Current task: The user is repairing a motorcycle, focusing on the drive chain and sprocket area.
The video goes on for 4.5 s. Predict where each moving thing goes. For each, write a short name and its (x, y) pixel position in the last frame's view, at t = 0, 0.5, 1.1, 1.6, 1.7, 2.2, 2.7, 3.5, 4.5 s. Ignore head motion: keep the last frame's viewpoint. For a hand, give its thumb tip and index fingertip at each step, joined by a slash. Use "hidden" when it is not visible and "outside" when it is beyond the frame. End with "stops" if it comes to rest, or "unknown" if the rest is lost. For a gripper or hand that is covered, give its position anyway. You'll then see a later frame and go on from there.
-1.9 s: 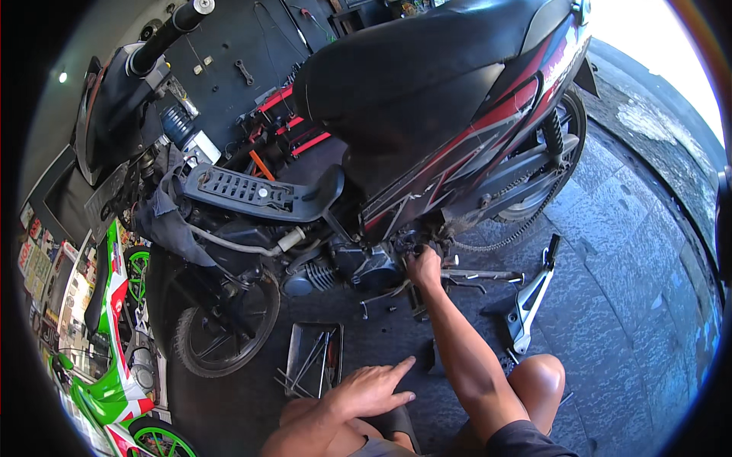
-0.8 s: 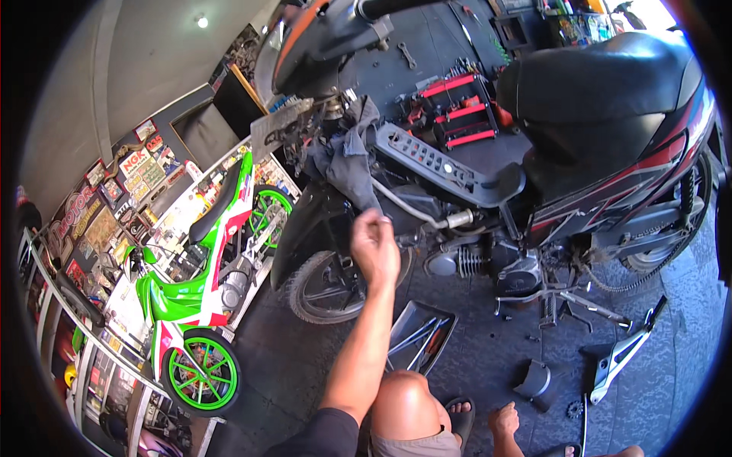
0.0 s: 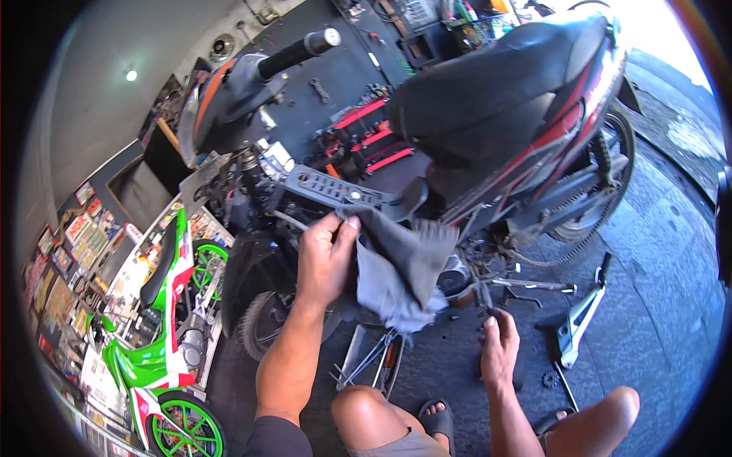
gray cloth rag: (396, 268) (466, 313) (500, 331) (518, 326) (516, 321) (465, 321) (488, 324) (477, 333) (481, 316)
left hand: (356, 217)/(359, 213) (455, 262)/(454, 273) (437, 319)/(447, 305) (479, 310)/(495, 293) (482, 303)/(492, 287) (463, 278)/(474, 261) (444, 293)/(448, 284) (495, 283)/(484, 284) (418, 271)/(420, 271)
right hand: (489, 321)/(486, 313) (489, 321)/(485, 315) (555, 301)/(527, 285) (537, 298)/(526, 285) (537, 302)/(533, 286) (508, 318)/(528, 295) (538, 307)/(541, 291) (491, 354)/(486, 346) (545, 315)/(561, 284)

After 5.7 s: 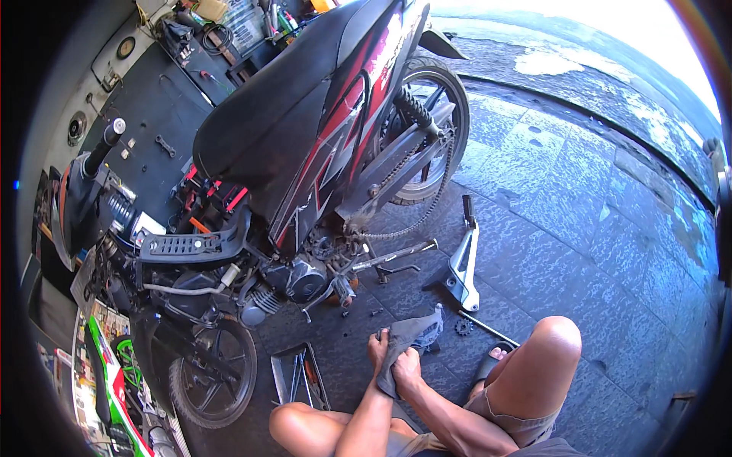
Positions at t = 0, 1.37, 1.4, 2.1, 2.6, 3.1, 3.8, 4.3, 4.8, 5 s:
gray cloth rag: (409, 339) (411, 334) (411, 333) (399, 331) (402, 326) (410, 332) (407, 332) (412, 327) (423, 330) (420, 331)
gray rubber hose with cylindrical filter: (190, 291) (190, 291) (190, 291) (190, 291) (190, 291) (190, 291) (190, 291) (202, 280) (191, 263) (188, 264)
left hand: (386, 333)/(385, 338) (385, 317)/(382, 322) (383, 318)/(380, 323) (372, 321)/(368, 330) (387, 319)/(387, 326) (405, 334)/(400, 333) (247, 313)/(247, 312) (192, 276)/(196, 281) (182, 258)/(185, 259) (179, 263)/(177, 269)
right hand: (389, 342)/(386, 348) (408, 336)/(404, 336) (409, 335)/(406, 336) (413, 340)/(405, 336) (411, 342)/(407, 335) (417, 335)/(414, 326) (405, 319)/(400, 318) (406, 317)/(404, 324) (418, 314)/(420, 324) (416, 315)/(415, 325)

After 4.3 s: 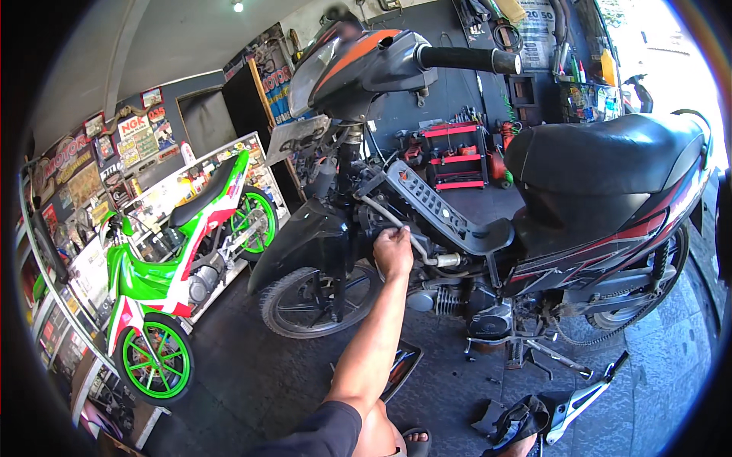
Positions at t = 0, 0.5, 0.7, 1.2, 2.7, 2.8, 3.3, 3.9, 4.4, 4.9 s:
gray rubber hose with cylindrical filter: (409, 236) (416, 217) (413, 216) (404, 239) (412, 214) (415, 216) (411, 220) (408, 229) stops
left hand: (405, 226)/(402, 232) (413, 206)/(414, 209) (406, 208)/(398, 210) (432, 269)/(430, 271) (446, 241)/(448, 249) (450, 242)/(449, 249) (449, 245)/(450, 254) (433, 252)/(444, 258) (414, 221)/(418, 237) (410, 225)/(391, 225)

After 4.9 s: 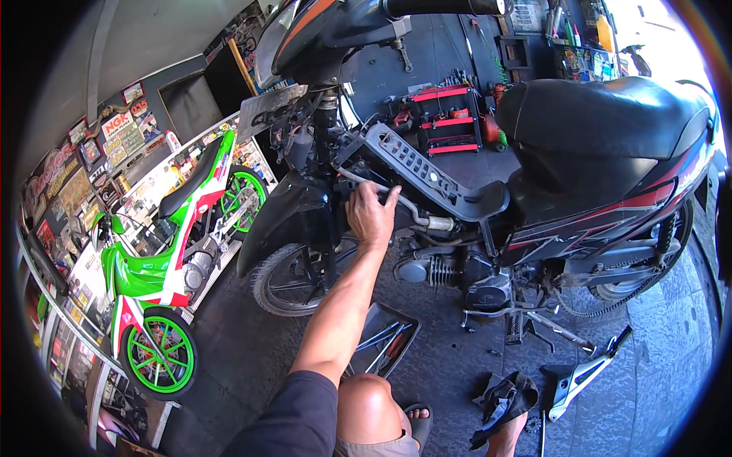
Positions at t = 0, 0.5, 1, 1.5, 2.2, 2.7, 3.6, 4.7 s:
gray cloth rag: (506, 402) (506, 393) (510, 373) (482, 400) (439, 400) (440, 398) (462, 392) (457, 391)
gray rubber hose with cylindrical filter: (393, 197) (384, 197) (394, 198) (380, 207) (351, 213) (356, 224) (368, 208) (367, 228)
left hand: (396, 191)/(376, 192) (361, 185)/(341, 174) (354, 170)/(346, 161) (333, 171)/(327, 159) (315, 165)/(315, 156) (308, 171)/(310, 169) (412, 221)/(407, 222) (431, 229)/(428, 228)
right hand: (517, 389)/(509, 389) (513, 381)/(504, 385) (514, 369)/(508, 378) (494, 383)/(485, 386) (451, 385)/(447, 382) (453, 384)/(444, 384) (474, 376)/(465, 371) (467, 379)/(458, 376)

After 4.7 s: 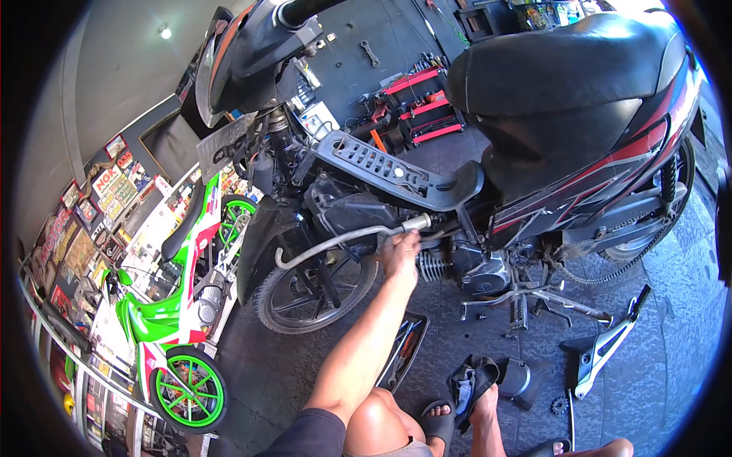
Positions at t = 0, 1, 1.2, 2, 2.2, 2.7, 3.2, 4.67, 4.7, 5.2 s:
gray cloth rag: (472, 384) (473, 389) (475, 389) (473, 388) (473, 390) (478, 398) (487, 400) stops
gray rubber hose with cylindrical filter: (349, 236) (349, 211) (344, 206) (347, 206) (350, 186) (359, 172) (365, 171) (350, 186) stops
left hand: (413, 225)/(411, 224) (429, 209)/(431, 221) (430, 208)/(431, 220) (421, 207)/(431, 221) (418, 206)/(425, 222) (420, 203)/(429, 219) (415, 200)/(428, 212) (355, 186)/(342, 196) (355, 185)/(342, 195) (388, 201)/(368, 196)
right hand: (480, 370)/(471, 368) (481, 373)/(474, 370) (484, 372)/(476, 369) (481, 373)/(472, 371) (481, 375)/(474, 371) (487, 380)/(477, 383) (494, 384)/(485, 382) (498, 379)/(487, 380) (495, 380)/(486, 380) (492, 383)/(482, 384)

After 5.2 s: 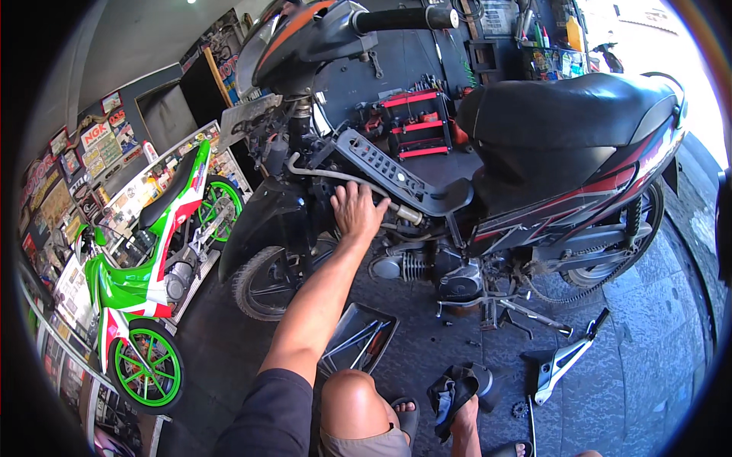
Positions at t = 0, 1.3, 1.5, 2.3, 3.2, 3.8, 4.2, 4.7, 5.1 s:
gray cloth rag: (452, 395) (458, 392) (458, 392) (462, 390) (460, 389) (449, 389) (441, 387) (442, 392) (436, 390)
gray rubber hose with cylindrical filter: (350, 178) (353, 175) (351, 174) (361, 175) (360, 178) (359, 176) (368, 182) stops
left hand: (384, 202)/(367, 194) (304, 168)/(308, 173) (307, 166)/(311, 172) (303, 152)/(304, 160) (304, 149)/(305, 158) (299, 150)/(303, 165) (380, 266)/(383, 265) (434, 393)/(460, 362) (427, 387)/(452, 364)
right hand: (460, 379)/(450, 380) (463, 377)/(466, 389) (461, 377)/(463, 389) (462, 378)/(457, 385) (462, 380)/(451, 380) (455, 375)/(446, 375) (451, 377)/(442, 375) (447, 380)/(439, 372) (437, 383)/(436, 378)

